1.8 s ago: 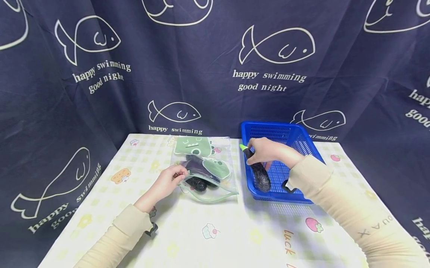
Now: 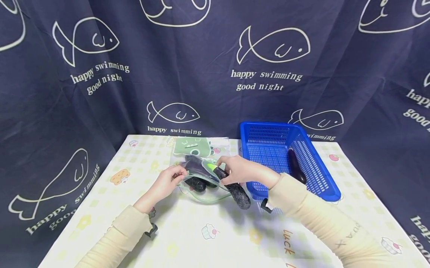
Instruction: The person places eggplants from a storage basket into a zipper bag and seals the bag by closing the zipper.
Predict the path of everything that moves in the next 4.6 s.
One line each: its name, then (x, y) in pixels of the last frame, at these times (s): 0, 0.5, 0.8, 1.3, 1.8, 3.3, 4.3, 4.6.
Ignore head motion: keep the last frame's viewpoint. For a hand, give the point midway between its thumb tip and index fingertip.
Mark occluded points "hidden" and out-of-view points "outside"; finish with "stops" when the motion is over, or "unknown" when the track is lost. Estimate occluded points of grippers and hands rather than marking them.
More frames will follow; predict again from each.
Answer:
dark eggplant with bright green stem: (231, 186) (227, 190) (225, 193) (221, 197) (218, 199) (210, 204) (205, 203) (205, 202)
right hand: (223, 176) (218, 180) (216, 183) (213, 188) (210, 190) (204, 196) (200, 197) (199, 197)

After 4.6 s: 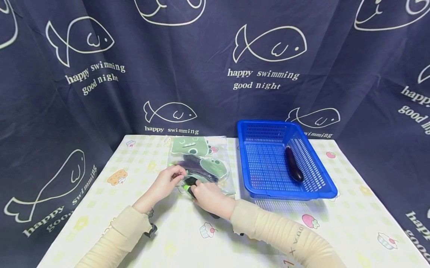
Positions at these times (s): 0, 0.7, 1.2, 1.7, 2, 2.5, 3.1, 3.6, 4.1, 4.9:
dark eggplant with bright green stem: (203, 202) (203, 201) (203, 201) (204, 201) (204, 201) (204, 201) (201, 198) (199, 195) (197, 193) (195, 191)
right hand: (197, 196) (199, 197) (206, 203) (211, 212) (212, 213) (213, 211) (210, 209) (208, 206) (204, 203) (201, 199)

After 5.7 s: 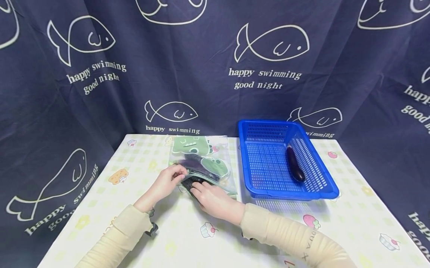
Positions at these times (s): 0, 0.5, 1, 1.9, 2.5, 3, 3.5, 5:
right hand: (199, 197) (197, 194) (196, 191) (195, 186) (197, 188) (198, 191) (208, 191) (248, 157)

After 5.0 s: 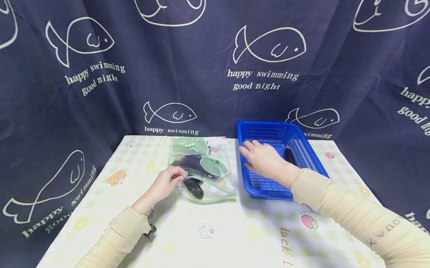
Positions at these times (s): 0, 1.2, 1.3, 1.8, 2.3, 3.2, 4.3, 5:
right hand: (247, 157) (275, 143) (276, 143) (279, 146) (286, 151) (288, 158) (290, 162) (289, 162)

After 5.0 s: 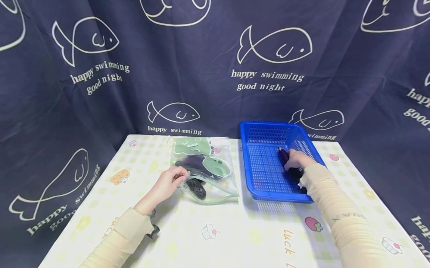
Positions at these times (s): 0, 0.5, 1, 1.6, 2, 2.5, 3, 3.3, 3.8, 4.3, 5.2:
glossy purple eggplant: (290, 165) (289, 163) (288, 158) (285, 159) (283, 159) (274, 158) (268, 160) (264, 160) (258, 161) (248, 163) (232, 172)
right hand: (292, 163) (291, 160) (289, 154) (285, 154) (282, 154) (274, 154) (268, 154) (264, 155) (257, 155) (247, 158) (231, 168)

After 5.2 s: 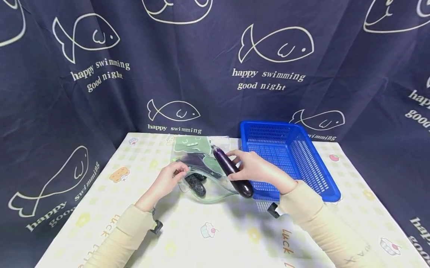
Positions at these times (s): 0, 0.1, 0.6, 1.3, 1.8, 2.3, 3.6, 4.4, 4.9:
glossy purple eggplant: (232, 172) (230, 173) (225, 182) (220, 191) (215, 194) (207, 196) (200, 194) stops
right hand: (230, 167) (229, 168) (224, 178) (218, 188) (213, 192) (206, 194) (199, 193) stops

